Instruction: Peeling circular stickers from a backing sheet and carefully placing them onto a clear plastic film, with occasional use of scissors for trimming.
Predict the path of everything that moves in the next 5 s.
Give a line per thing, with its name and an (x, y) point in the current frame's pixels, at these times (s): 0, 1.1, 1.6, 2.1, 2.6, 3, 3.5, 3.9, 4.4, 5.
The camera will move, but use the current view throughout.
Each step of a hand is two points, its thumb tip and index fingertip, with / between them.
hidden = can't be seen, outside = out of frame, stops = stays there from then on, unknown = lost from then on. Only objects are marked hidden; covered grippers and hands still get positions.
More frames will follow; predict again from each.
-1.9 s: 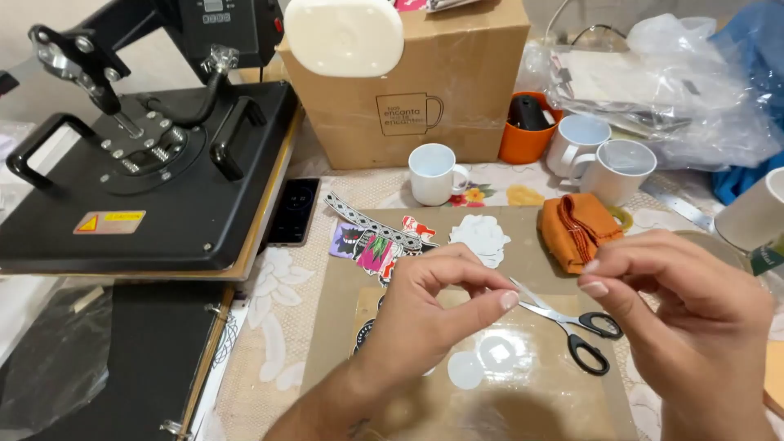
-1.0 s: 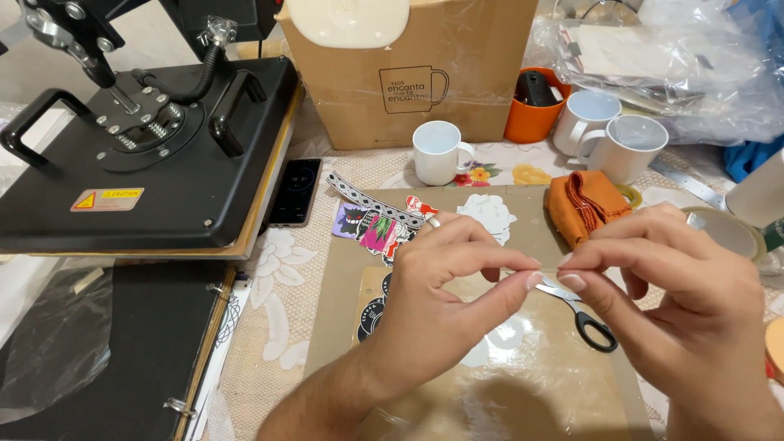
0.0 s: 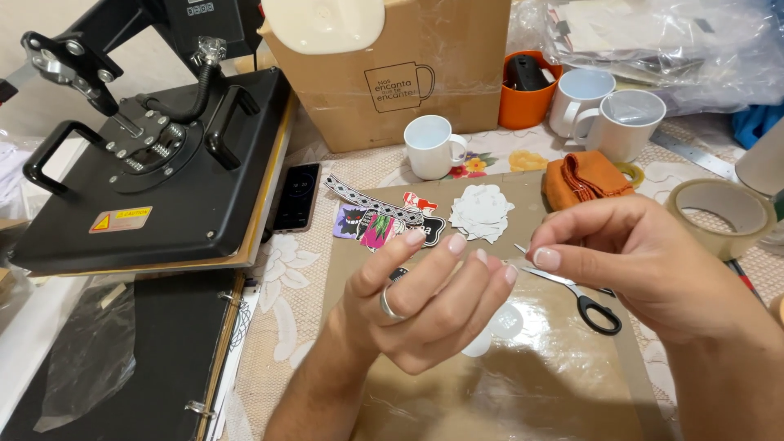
small strip of clear tape: (521, 260) (497, 251) (515, 259) (510, 243) hidden hidden hidden hidden hidden hidden
round black sticker with white back: (423, 332) (423, 332) (423, 332) (423, 332) (423, 332) (423, 332) (423, 332) (423, 332) (450, 340) (480, 349)
round black sticker with white back: (477, 344) (477, 344) (477, 344) (477, 344) (477, 344) (477, 344) (477, 344) (476, 341) (473, 340) (507, 324)
round black sticker with white back: (505, 321) (505, 321) (505, 321) (505, 321) (505, 321) (505, 321) (491, 323) (436, 316) stops
round black sticker with white back: hidden hidden (417, 290) (417, 290) (417, 290) (423, 298) (442, 324) hidden hidden hidden
left hand: (494, 274)/(507, 271) (491, 254)/(472, 176) (471, 241)/(475, 187) (496, 247)/(499, 239) (394, 337)/(366, 250) (389, 361)/(367, 295) (414, 360)/(408, 301) (441, 356)/(442, 300) (429, 334)/(442, 294) (470, 370)/(488, 323)
right hand: (537, 259)/(533, 260) (543, 252)/(513, 252) (531, 261)/(546, 260) (518, 249)/(525, 236) (433, 300)/(423, 277) (434, 302)/(420, 280) (512, 343)/(508, 317) (488, 356)/(486, 330) (491, 354)/(476, 323) (523, 345)/(501, 311)

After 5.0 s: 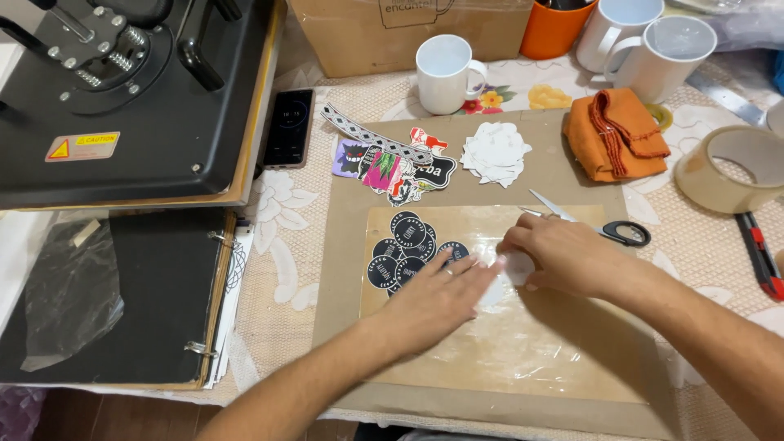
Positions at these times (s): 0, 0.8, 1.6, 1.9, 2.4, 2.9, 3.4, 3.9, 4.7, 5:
pile of round black stickers: (401, 254) (401, 254) (401, 254) (401, 254) (401, 254) (401, 254) (401, 254) (401, 254) (407, 272) (440, 267)
round black sticker with white back: (492, 292) (496, 335) (492, 341) (491, 348) (472, 364) (465, 362) (463, 359) (464, 367) hidden hidden
round black sticker with white back: (518, 267) (530, 245) (453, 265) (453, 265) (453, 265) (453, 265) (453, 265) (453, 265) (454, 266) (464, 267)
left hand: (476, 310)/(499, 266) (509, 432)/(537, 368) (483, 362)/(534, 342) (481, 360)/(537, 349) (460, 351)/(487, 328) (431, 347)/(434, 301) (443, 377)/(457, 331) (446, 404)/(462, 387) (422, 318)/(382, 231) (467, 310)/(434, 233)
right hand: (531, 287)/(510, 254) (539, 252)/(540, 251) (498, 247)/(478, 245) (511, 293)/(495, 282) (492, 368)/(490, 346) (480, 400)/(456, 349) (471, 377)/(462, 336) (472, 372)/(446, 347) (441, 309)/(443, 243) (487, 271)/(493, 226)

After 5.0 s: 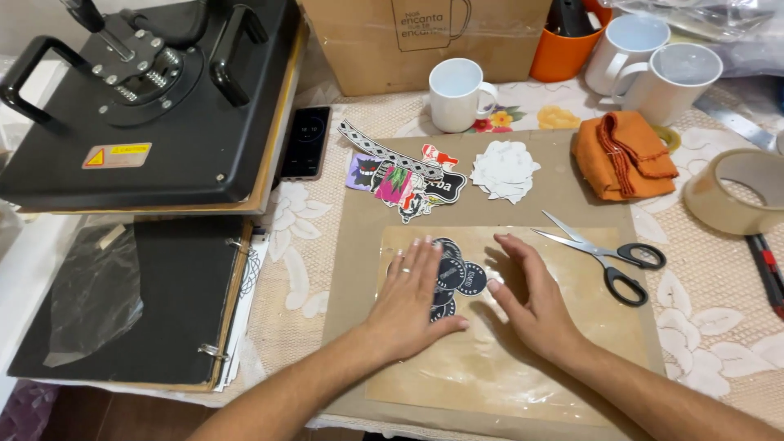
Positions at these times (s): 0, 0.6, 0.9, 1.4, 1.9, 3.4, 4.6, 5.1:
black-handled scissors: (595, 251) (595, 251) (595, 251) (595, 251) (595, 251) (600, 251) (549, 289) (565, 277)
small strip of clear tape: hidden hidden hidden (532, 209) (528, 227) (527, 225) (531, 254) (526, 254)
round black Pimienta sticker: hidden (400, 275) (411, 261) hidden hidden hidden (396, 259) (396, 259)
pile of round black stickers: (446, 276) (511, 319) (509, 307) stops
left hand: (472, 321)/(441, 245) (404, 300)/(387, 237) (419, 281)/(415, 229) (510, 222)/(518, 204) (517, 246)/(520, 215) (500, 232)/(509, 230) (521, 256)/(531, 251) (516, 246)/(528, 246)
right hand: (492, 282)/(499, 239) (523, 285)/(517, 254) (464, 270)/(456, 242) (549, 217)/(558, 192) (558, 228)/(555, 229) (629, 289)/(603, 244) (511, 346)/(516, 290) (520, 314)/(546, 291)

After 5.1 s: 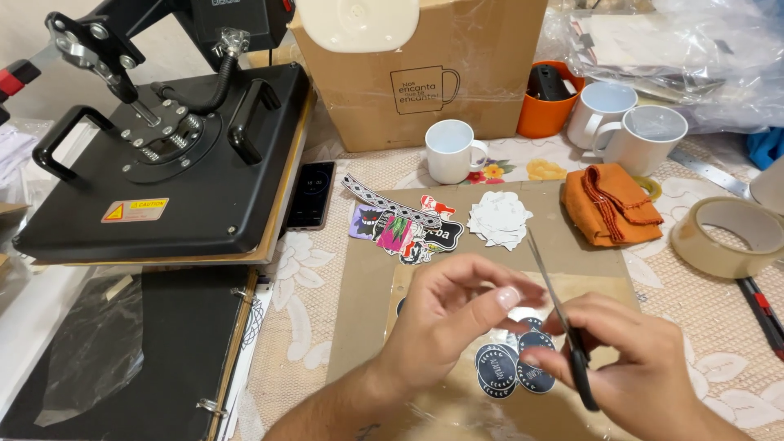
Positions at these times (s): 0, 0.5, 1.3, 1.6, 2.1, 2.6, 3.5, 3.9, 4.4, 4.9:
black-handled scissors: (565, 323) (547, 299) (609, 294) stops
round black Pimienta sticker: (402, 307) (402, 307) (402, 307) (396, 304) (404, 284) (400, 301) (403, 309) (402, 327) (400, 324) (406, 328)
left hand: (515, 294)/(527, 294) (513, 267)/(523, 260) (418, 331)/(405, 270) (412, 323)/(405, 269) (393, 301)/(390, 281) (397, 330)/(370, 376) (382, 409)/(381, 392) (361, 420)/(346, 413) (367, 423)/(356, 414) outside/(412, 423)
right hand: (524, 362)/(548, 338) (544, 305)/(565, 295) (474, 332)/(476, 307) (429, 327)/(426, 292) (433, 290)/(423, 296) (436, 314)/(412, 309) (435, 332)/(409, 332) (438, 332)/(435, 351) (435, 337)/(433, 356) (435, 345)/(432, 362)

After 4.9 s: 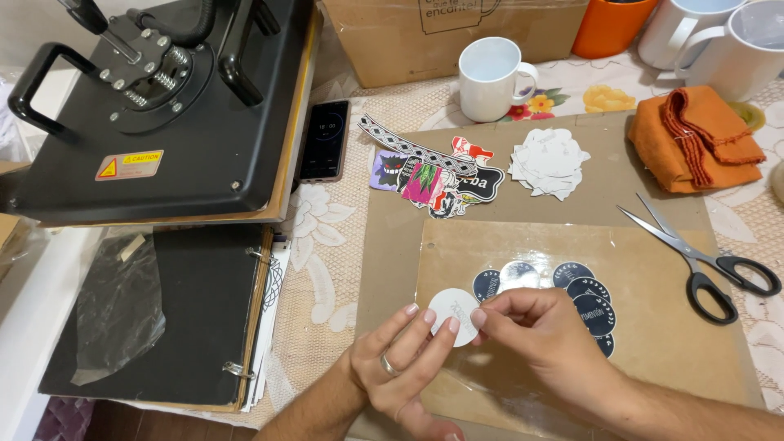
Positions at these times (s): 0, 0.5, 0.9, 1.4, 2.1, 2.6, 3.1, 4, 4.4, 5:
round black Pimienta sticker: (453, 316) (460, 303) (447, 287) (464, 261) (455, 237) stops
round black Nuez Moscada sticker: (518, 277) (518, 277) (518, 277) (518, 277) (518, 277) (518, 277) (518, 277) (520, 288) (537, 336) (559, 374)
left hand: outside/(459, 421) (434, 307)/(353, 313) (429, 280)/(357, 208) (446, 288)/(380, 200) (448, 305)/(401, 207) (446, 303)/(420, 214) (446, 304)/(431, 221) (463, 324)/(471, 255) (503, 346)/(506, 366) (539, 409)/(547, 391)
right hand: (475, 315)/(471, 333) (475, 299)/(468, 310) (474, 274)/(471, 292) (481, 259)/(482, 252) (466, 235)/(467, 222) (465, 238)/(471, 220) (461, 240)/(471, 219) (526, 304)/(516, 274) (570, 366)/(561, 351) (568, 406)/(582, 405)

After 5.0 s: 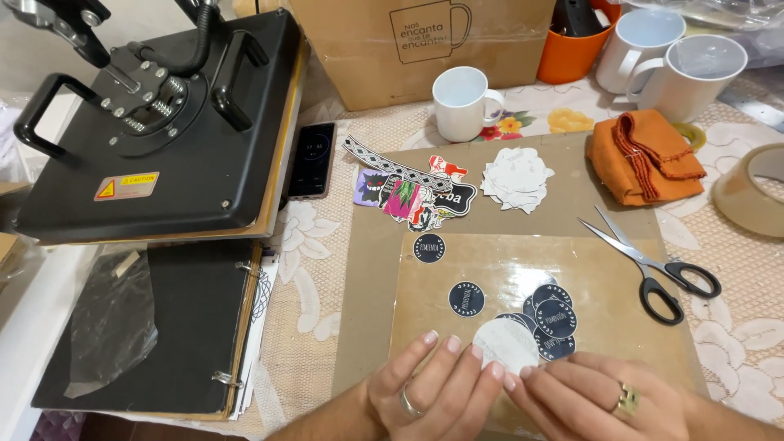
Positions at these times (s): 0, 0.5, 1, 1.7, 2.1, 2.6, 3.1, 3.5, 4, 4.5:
round black Nuez Moscada sticker: (505, 349) (505, 362) (503, 350) (475, 241) (464, 246) stops
left hand: (488, 380)/(496, 365) (498, 377)/(492, 374) (476, 368)/(486, 343) (429, 272)/(427, 249) (450, 287)/(442, 248) (457, 297)/(449, 249) (457, 298)/(450, 250) (436, 262)/(437, 237) (402, 112)/(412, 126) (418, 112)/(422, 118)
right hand: (519, 382)/(530, 380) (560, 397)/(532, 369) (545, 383)/(523, 357) (486, 244)/(489, 221) (475, 245)/(483, 225) (473, 246)/(483, 226) (462, 243)/(477, 230) (467, 242)/(476, 235) (464, 249)/(469, 236) (454, 116)/(452, 102)

